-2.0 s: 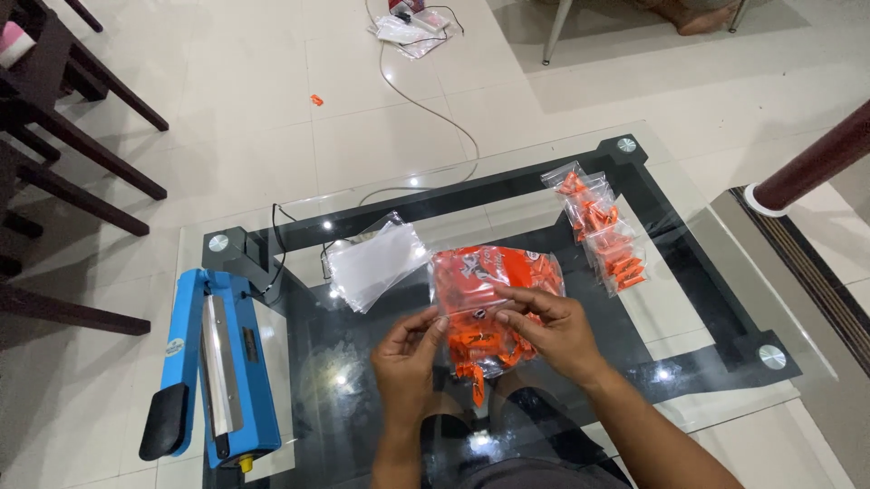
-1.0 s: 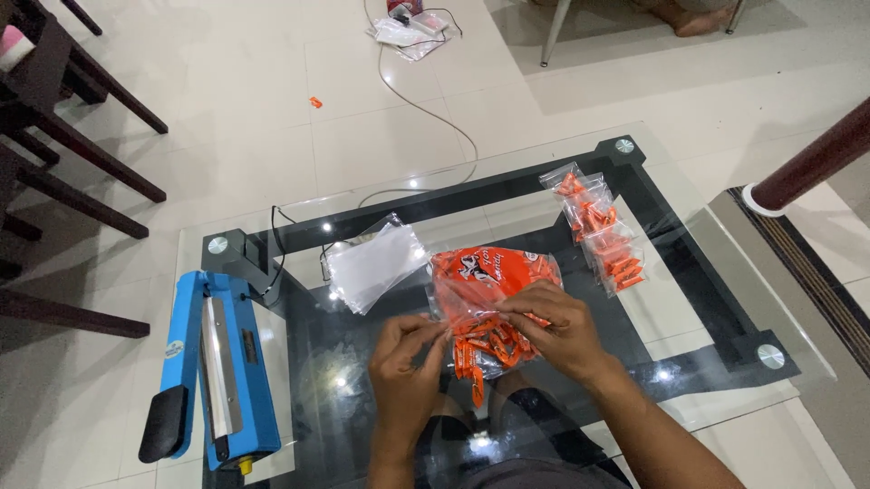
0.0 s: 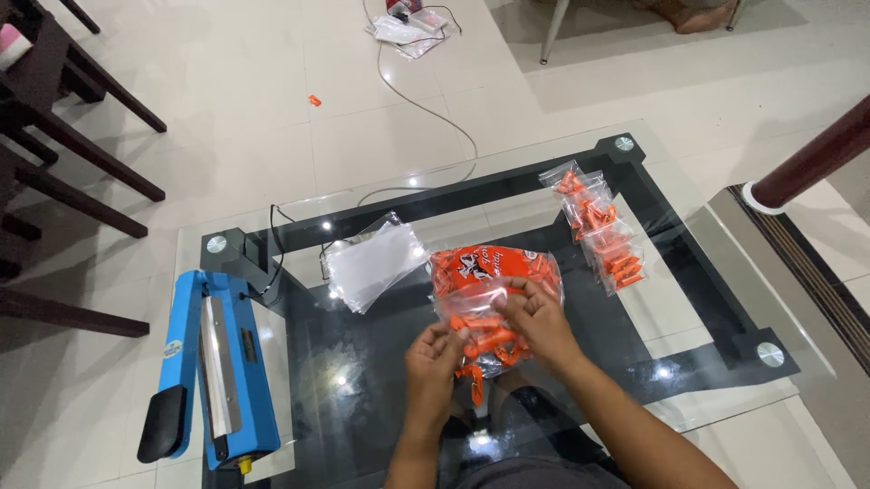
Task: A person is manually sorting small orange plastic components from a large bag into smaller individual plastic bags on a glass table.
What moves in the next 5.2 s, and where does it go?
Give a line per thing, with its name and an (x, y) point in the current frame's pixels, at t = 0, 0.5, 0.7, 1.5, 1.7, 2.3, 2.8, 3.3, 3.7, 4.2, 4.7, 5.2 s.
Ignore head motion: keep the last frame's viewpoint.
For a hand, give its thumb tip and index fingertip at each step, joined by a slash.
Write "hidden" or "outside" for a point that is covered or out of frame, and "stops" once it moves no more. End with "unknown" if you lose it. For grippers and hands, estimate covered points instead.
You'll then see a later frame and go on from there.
small clear bag of orange pieces: (480, 321) (589, 257) (618, 261) (623, 276) (633, 284) stops
small clear plastic bag: hidden hidden hidden hidden hidden (375, 259) (373, 261) (366, 251) (394, 286) (441, 337) (450, 327) (466, 343)
left hand: (465, 333)/(462, 323) (454, 335)/(437, 319) (454, 354)/(429, 334) (470, 359)/(440, 346) (470, 359)/(442, 347) (376, 309)/(365, 294) (359, 306)/(365, 315) (352, 284)/(352, 283) (397, 339)/(394, 339) (406, 344)/(407, 332) (395, 335)/(383, 312) (474, 346)/(466, 329)
right hand: (496, 302)/(495, 286) (599, 271)/(604, 263) (634, 270)/(642, 265) (643, 283)/(656, 280) (645, 285)/(660, 278) (544, 320)/(542, 296) (539, 319)/(539, 298) (541, 320)/(539, 300) (544, 309)/(543, 294) (489, 328)/(493, 276) (502, 322)/(497, 324) (476, 345)/(489, 348)

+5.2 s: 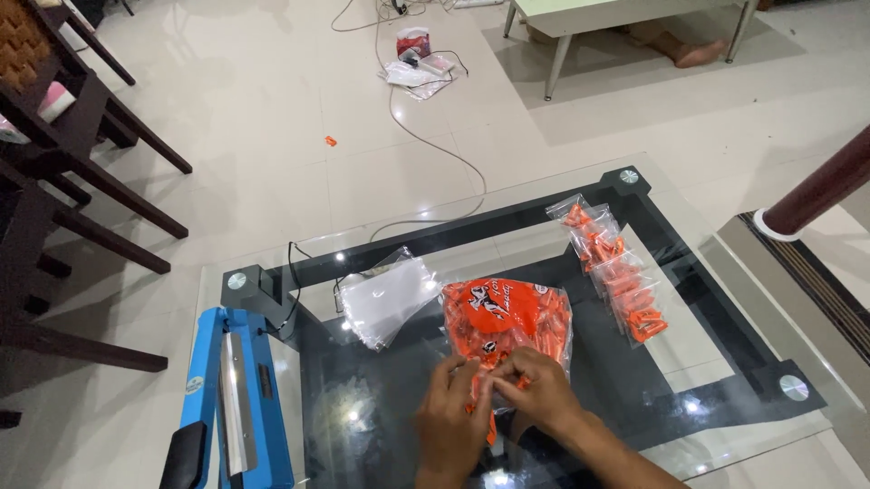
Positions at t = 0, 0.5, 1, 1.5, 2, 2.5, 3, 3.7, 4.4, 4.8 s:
small clear plastic bag: (478, 376) (474, 378) (472, 377) (449, 346) (441, 386) (417, 387) (422, 388) (427, 392) (427, 381) (430, 381)
left hand: (487, 379)/(478, 362) (466, 386)/(467, 380) (469, 379)/(468, 380) (453, 376)/(459, 387) (408, 366)/(429, 362) (405, 363)/(424, 358) (394, 369)/(414, 362) (407, 372)/(429, 368) (391, 375)/(422, 360) (394, 374)/(426, 358)
right hand: (489, 378)/(501, 382) (489, 383)/(483, 376) (484, 398)/(472, 378) (486, 389)/(466, 364) (461, 432)/(459, 425) (458, 443)/(454, 431) (515, 422)/(487, 365) (506, 421)/(480, 365) (500, 373)/(500, 356) (504, 371)/(494, 364)

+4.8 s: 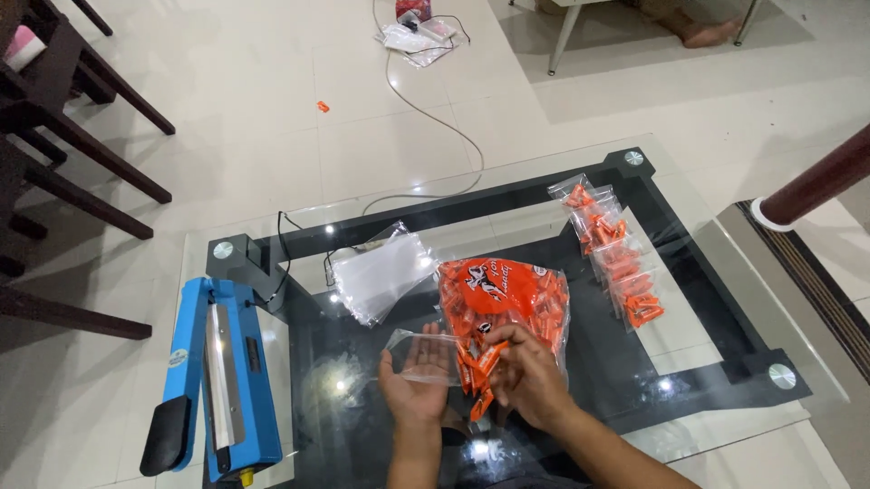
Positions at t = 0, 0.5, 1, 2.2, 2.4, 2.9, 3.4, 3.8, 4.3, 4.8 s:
small clear plastic bag: (423, 359) (425, 355) (416, 350) (419, 334) (424, 333) (439, 334) (470, 350) (470, 356) (468, 351) (462, 351)
small orange wrapped piece: (493, 353) (487, 364) hidden (518, 329) (516, 333) hidden hidden hidden hidden (503, 340)
left hand: (387, 351)/(419, 335) (386, 343)/(416, 331) (417, 333)/(428, 323) (394, 324)/(416, 314) (407, 324)/(423, 313) (428, 335)/(423, 328) (484, 346)/(477, 331) (475, 349)/(476, 341) (461, 351)/(478, 344) (452, 362)/(472, 346)
right hand: (501, 351)/(490, 344) (483, 371)/(456, 341) (490, 413)/(456, 348) (523, 331)/(514, 316) (524, 335)/(516, 324) (498, 329)/(489, 322) (485, 349)/(489, 350) (481, 358)/(487, 351) (483, 359)/(488, 350) (503, 354)/(490, 322)

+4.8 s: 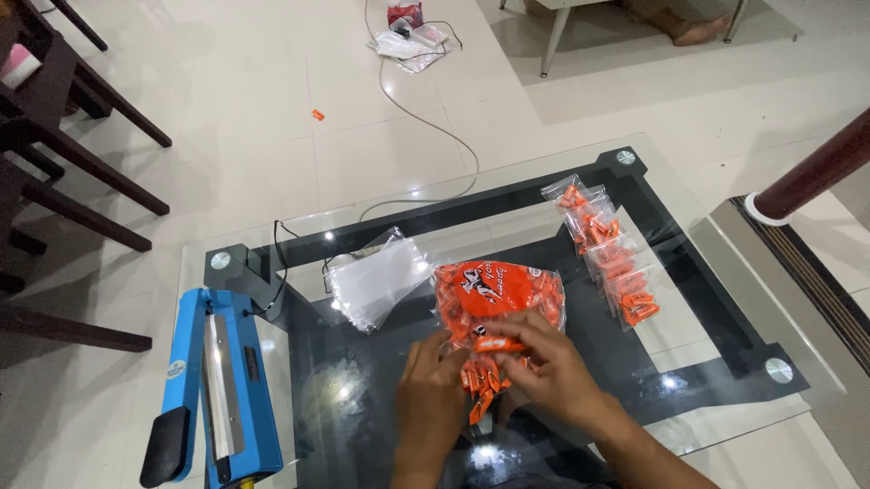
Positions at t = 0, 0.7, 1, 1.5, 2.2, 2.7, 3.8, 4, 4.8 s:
small clear plastic bag: (458, 356) (468, 359) (463, 355) (461, 344) (454, 370) (439, 370) (414, 380) (421, 377) (416, 360)
small orange wrapped piece: (498, 344) (472, 361) hidden hidden hidden (415, 359) (384, 371) (390, 371) (388, 353)
small orange wrapped piece: hidden hidden hidden hidden hidden hidden (469, 362) (467, 357) (484, 344)
left hand: (449, 367)/(468, 351) (468, 365)/(466, 338) (458, 357)/(460, 331) (458, 341)/(449, 332) (411, 341)/(457, 332) (383, 345)/(434, 319) (363, 357)/(386, 347) (369, 356)/(396, 345) (362, 343)/(387, 331)
right hand: (499, 358)/(484, 327) (481, 366)/(468, 344) (472, 367)/(467, 340) (494, 341)/(488, 330) (475, 404)/(462, 383) (478, 397)/(472, 385) (482, 391)/(466, 368) (472, 381)/(468, 363) (481, 366)/(486, 360)

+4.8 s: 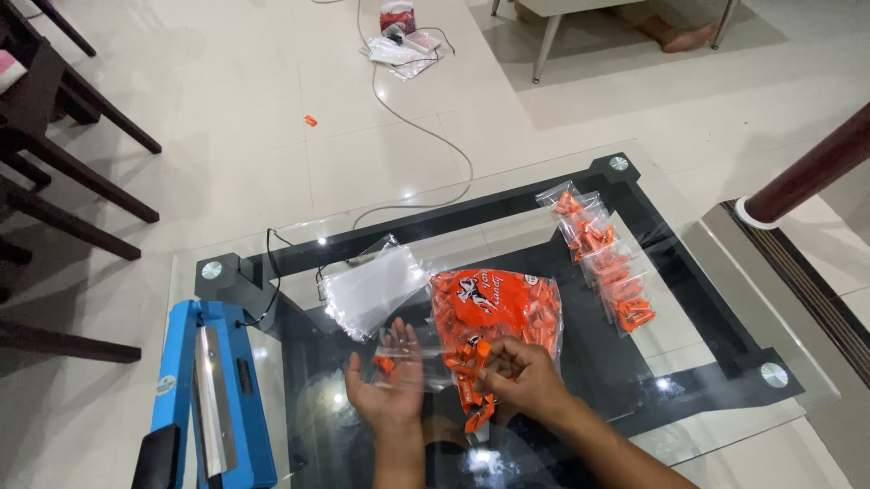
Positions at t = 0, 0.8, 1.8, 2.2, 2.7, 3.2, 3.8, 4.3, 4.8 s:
small clear plastic bag: (412, 369) (408, 363) (454, 336) (481, 336) (487, 345) (474, 332) (411, 333) (410, 332) (427, 350)
small orange wrapped piece: (383, 363) (376, 358) (430, 355) hidden hidden hidden hidden hidden hidden
small orange wrapped piece: (481, 353) (467, 366) (453, 347) hidden hidden hidden hidden hidden hidden
small orange wrapped piece: hidden hidden hidden hidden hidden hidden (461, 364) (463, 363) (504, 315)
left hand: (357, 354)/(382, 340) (355, 350)/(373, 340) (416, 351)/(430, 345) (467, 365)/(473, 354) (483, 379)/(493, 361) (473, 379)/(479, 341) (382, 360)/(390, 348) (397, 360)/(398, 341) (406, 360)/(403, 346)
right hand: (478, 375)/(483, 370) (483, 382)/(502, 382) (487, 329)/(479, 318) (493, 305)/(494, 308) (490, 326)/(483, 320) (491, 321)/(487, 317) (473, 365)/(468, 363) (471, 373)/(464, 361) (514, 335)/(510, 314)

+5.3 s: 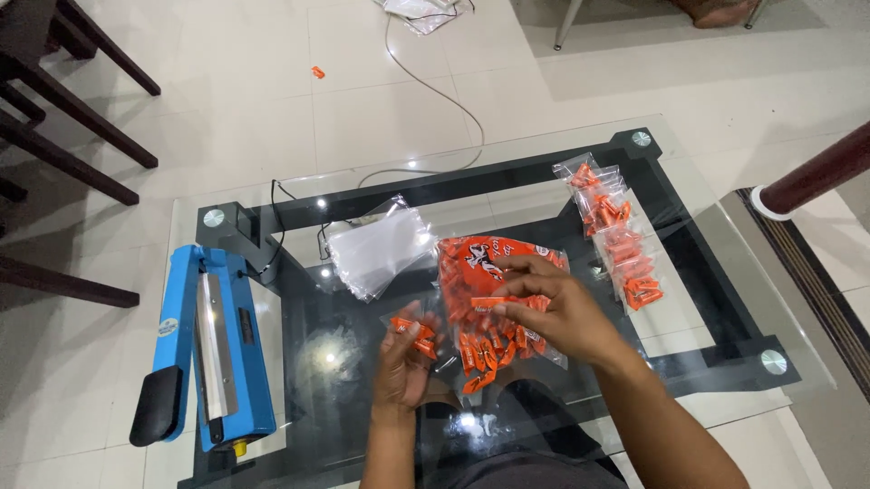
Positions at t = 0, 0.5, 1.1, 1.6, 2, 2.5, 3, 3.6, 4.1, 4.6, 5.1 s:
small clear plastic bag: (431, 326) (439, 327) (451, 322) (470, 327) (459, 311) (462, 289) (474, 294) (464, 283) (475, 289) stops
small orange wrapped piece: (488, 303) (467, 311) hidden hidden hidden hidden hidden hidden hidden hidden hidden
left hand: (418, 328)/(415, 306) (421, 332)/(424, 308) (424, 336)/(430, 327) (468, 360)/(477, 332) (475, 338)/(481, 325) (458, 323)/(457, 308) (465, 323)/(462, 311) (465, 319)/(463, 304) (463, 321)/(465, 313) (451, 307)/(462, 304) (450, 310)/(450, 297)
right hand: (498, 308)/(492, 305) (478, 318)/(471, 300) (490, 311)/(487, 313) (496, 313)/(482, 305) (496, 312)/(494, 257) (489, 312)/(478, 303) (481, 328)/(474, 315) (492, 316)/(485, 300) (491, 316)/(504, 323) (501, 296)/(508, 297) (496, 301)/(497, 301)

